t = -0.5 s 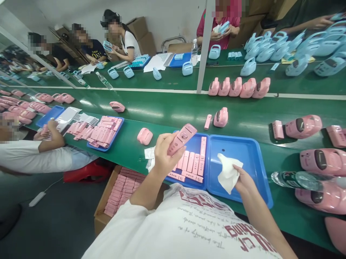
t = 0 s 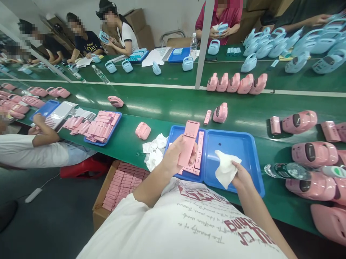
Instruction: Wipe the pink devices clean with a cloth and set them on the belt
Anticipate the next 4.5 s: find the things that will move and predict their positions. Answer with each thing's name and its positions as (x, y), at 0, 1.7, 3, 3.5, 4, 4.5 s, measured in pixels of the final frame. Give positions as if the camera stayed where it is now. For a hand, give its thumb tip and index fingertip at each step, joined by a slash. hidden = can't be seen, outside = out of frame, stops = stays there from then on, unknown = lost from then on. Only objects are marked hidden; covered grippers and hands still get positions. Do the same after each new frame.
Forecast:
white cloth: (226, 169) (337, 170) hidden (330, 160) (242, 161) (215, 159)
pink toy microphone: (188, 143) (208, 158) (208, 155) (210, 158) (209, 167) (208, 180)
clear plastic bottle: (292, 171) (292, 171) hidden (297, 158) stops
left hand: (187, 139)/(191, 142) (206, 139)/(217, 157) (214, 144)/(216, 154) (219, 158)/(219, 150) (220, 161)/(220, 151) (224, 172)/(216, 189)
right hand: (229, 160)/(229, 158) (340, 170)/outside unknown

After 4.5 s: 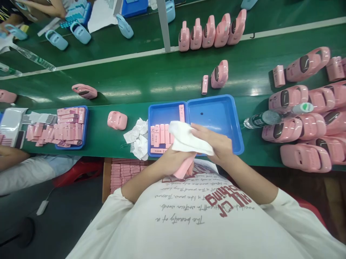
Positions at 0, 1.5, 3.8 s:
white cloth: (188, 139) (208, 131) (209, 132)
left hand: (199, 150)/(195, 168) (200, 154)/(204, 135) (200, 154)/(203, 142)
right hand: (200, 146)/(195, 134) (203, 149)/(195, 149) (198, 140)/(198, 140)

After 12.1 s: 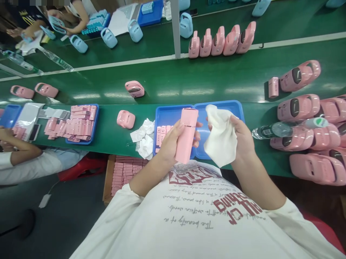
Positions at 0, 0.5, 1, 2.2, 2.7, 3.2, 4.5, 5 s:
white cloth: (221, 137) (201, 150) (261, 137) (289, 153) (257, 119) (231, 92) (274, 156) (315, 190)
pink toy microphone: (187, 135) (205, 124) (228, 132) (204, 123) (212, 85) (222, 85) stops
pink toy microphone: (188, 117) (188, 117) (188, 117) (188, 117) (188, 117) (188, 117) (241, 128) (248, 144)
pink toy speaker: (290, 139) (290, 139) (290, 139) (291, 137) (255, 106) (227, 81) (256, 76) (256, 76)
left hand: (186, 121)/(196, 119) (202, 120)/(206, 120) (216, 105)/(240, 117) (209, 123)/(206, 120) (214, 80)/(210, 82) (188, 104)/(186, 101) (237, 134)/(238, 130) (261, 167)/(259, 167)
right hand: (229, 115)/(211, 118) (206, 148)/(197, 142) (269, 128)/(254, 124) (290, 140)/(294, 141) unknown

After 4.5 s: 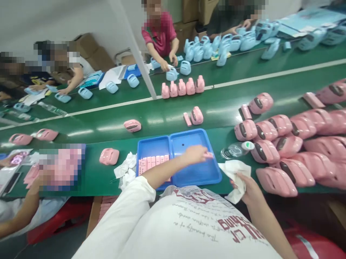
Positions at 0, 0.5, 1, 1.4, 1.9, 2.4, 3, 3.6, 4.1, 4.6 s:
white cloth: (236, 178) (273, 209) (274, 207) (260, 186) (247, 162) (246, 162) (219, 178) (243, 160) (244, 186) (219, 157)
pink toy microphone: (207, 155) (218, 168) (230, 181) (228, 173) (229, 181) (228, 187) (218, 173) (223, 176) (210, 168) (202, 163)
pink toy speaker: (277, 181) (277, 181) (277, 181) (277, 181) (277, 181) (277, 181) (277, 181) (277, 181) (277, 181) (234, 153)
left hand: (205, 160)/(206, 156) (237, 189)/(238, 189) (229, 185)/(226, 181) (224, 176)/(222, 167) (221, 173)/(225, 184) (222, 172)/(223, 180) (210, 172)/(213, 169) (215, 171)/(222, 178) (202, 153)/(216, 165) (199, 154)/(210, 160)
right hand: (235, 173)/(233, 171) (274, 203)/(275, 200) (274, 199)/(273, 191) (269, 180)/(262, 174) (256, 169)/(240, 155) (235, 172)/(228, 161) (223, 173)/(216, 171) (245, 165)/(230, 160) (265, 175)/(261, 181) unknown

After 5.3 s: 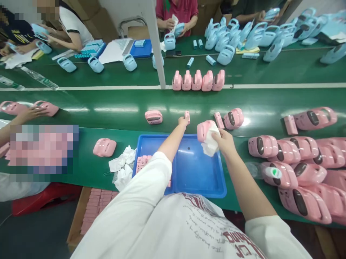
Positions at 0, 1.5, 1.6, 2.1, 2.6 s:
white cloth: (211, 140) (204, 177) (205, 178) (213, 184) (208, 182)
pink toy speaker: (207, 131) (207, 123) stops
pink toy microphone: (139, 165) (139, 165) (139, 167) (104, 187) hidden
left hand: (193, 115)/(190, 116) (137, 161)/(130, 158) (146, 167)/(141, 165) (109, 186)/(104, 189) (117, 179)/(113, 179)
right hand: (212, 134)/(211, 130) (208, 169)/(204, 163) (207, 171)/(204, 166) (215, 180)/(214, 174) (209, 179)/(208, 173)

